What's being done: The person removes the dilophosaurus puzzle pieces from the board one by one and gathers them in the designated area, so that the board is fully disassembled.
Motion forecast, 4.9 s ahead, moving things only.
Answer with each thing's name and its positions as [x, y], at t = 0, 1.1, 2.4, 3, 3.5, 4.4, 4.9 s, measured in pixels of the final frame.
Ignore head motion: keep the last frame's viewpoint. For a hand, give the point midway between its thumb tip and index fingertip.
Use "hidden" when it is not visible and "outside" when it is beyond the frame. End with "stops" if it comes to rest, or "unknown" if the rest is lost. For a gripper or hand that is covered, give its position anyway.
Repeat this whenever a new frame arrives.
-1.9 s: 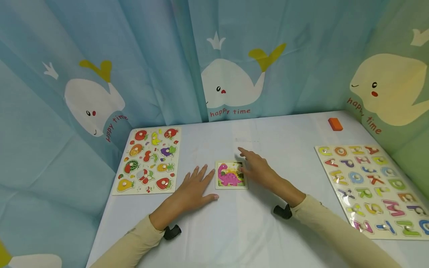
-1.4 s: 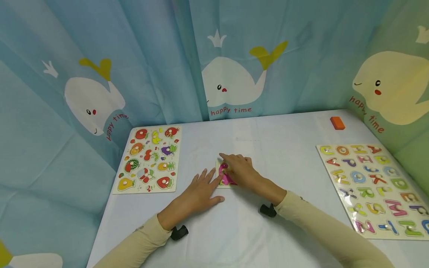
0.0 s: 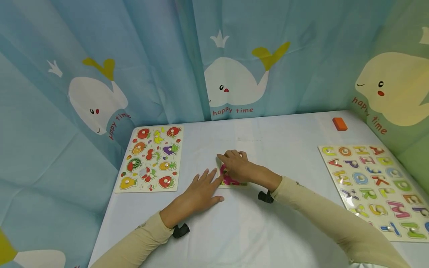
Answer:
jigsaw piece with pink dinosaur head: [223, 165] [224, 165] [226, 164] [243, 154] [266, 157] stops
right hand: [230, 165] [233, 165] [231, 167] [253, 151] [276, 154] [250, 157] [239, 167]

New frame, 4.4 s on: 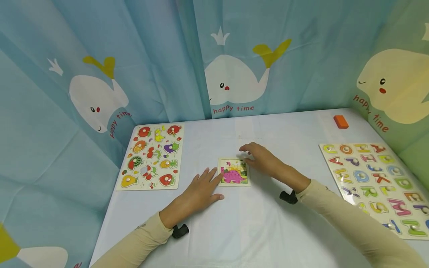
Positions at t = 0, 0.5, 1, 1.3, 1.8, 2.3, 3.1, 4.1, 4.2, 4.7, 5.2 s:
whitish jigsaw piece with pink tab: [233, 163] [230, 163] [231, 163] [230, 162] [231, 162] [231, 163] [232, 163] [233, 162] [233, 162] [263, 146] [281, 154]
right hand: [251, 155] [240, 165] [240, 164] [239, 165] [240, 164] [242, 164] [241, 166] [242, 163] [243, 162] [274, 145] [293, 151]

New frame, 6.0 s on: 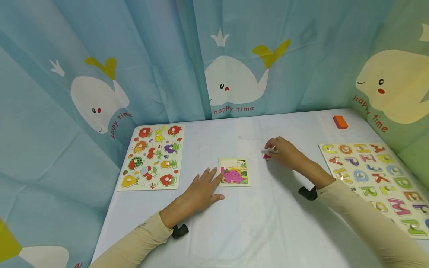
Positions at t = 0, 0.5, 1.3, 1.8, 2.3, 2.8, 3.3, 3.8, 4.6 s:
corner jigsaw piece with green leaves: [241, 164] [241, 164] [241, 163] [241, 163] [241, 163] [239, 162] [261, 147] [295, 148] [298, 155]
right hand: [276, 152] [251, 164] [248, 164] [248, 165] [247, 166] [248, 163] [269, 145] [304, 144] [307, 152]

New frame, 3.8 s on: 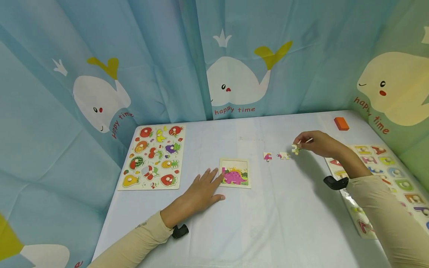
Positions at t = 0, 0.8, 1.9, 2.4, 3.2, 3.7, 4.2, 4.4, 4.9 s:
pink and green jigsaw edge piece: [226, 172] [226, 172] [226, 172] [227, 172] [227, 171] [227, 171] [227, 170] [236, 163] [270, 156]
right hand: [305, 145] [308, 153] [237, 172] [237, 173] [237, 172] [237, 172] [238, 169] [247, 163] [280, 156]

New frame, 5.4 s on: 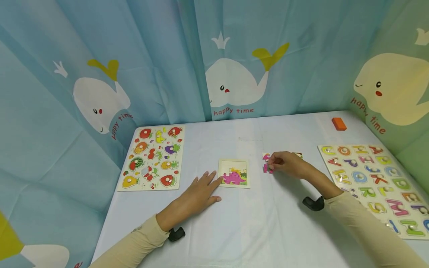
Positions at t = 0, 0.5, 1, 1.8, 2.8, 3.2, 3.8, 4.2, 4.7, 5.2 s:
pink and yellow jigsaw piece: [234, 173] [234, 173] [234, 173] [235, 172] [234, 171] [258, 160] [287, 168] stops
right hand: [278, 167] [277, 167] [263, 165] [241, 172] [241, 167] [267, 157] [295, 164] [293, 165] [284, 161] [254, 172]

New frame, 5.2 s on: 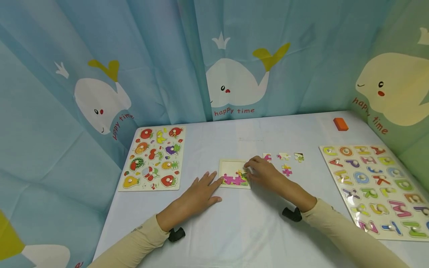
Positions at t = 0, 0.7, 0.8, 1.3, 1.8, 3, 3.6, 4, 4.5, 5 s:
yellow and green jigsaw piece: [242, 174] [243, 172] [243, 173] [242, 172] [242, 173] [279, 158] [304, 171] stops
right hand: [254, 173] [249, 175] [249, 175] [249, 174] [250, 173] [291, 159] [316, 169] [313, 169] [273, 166] [236, 177]

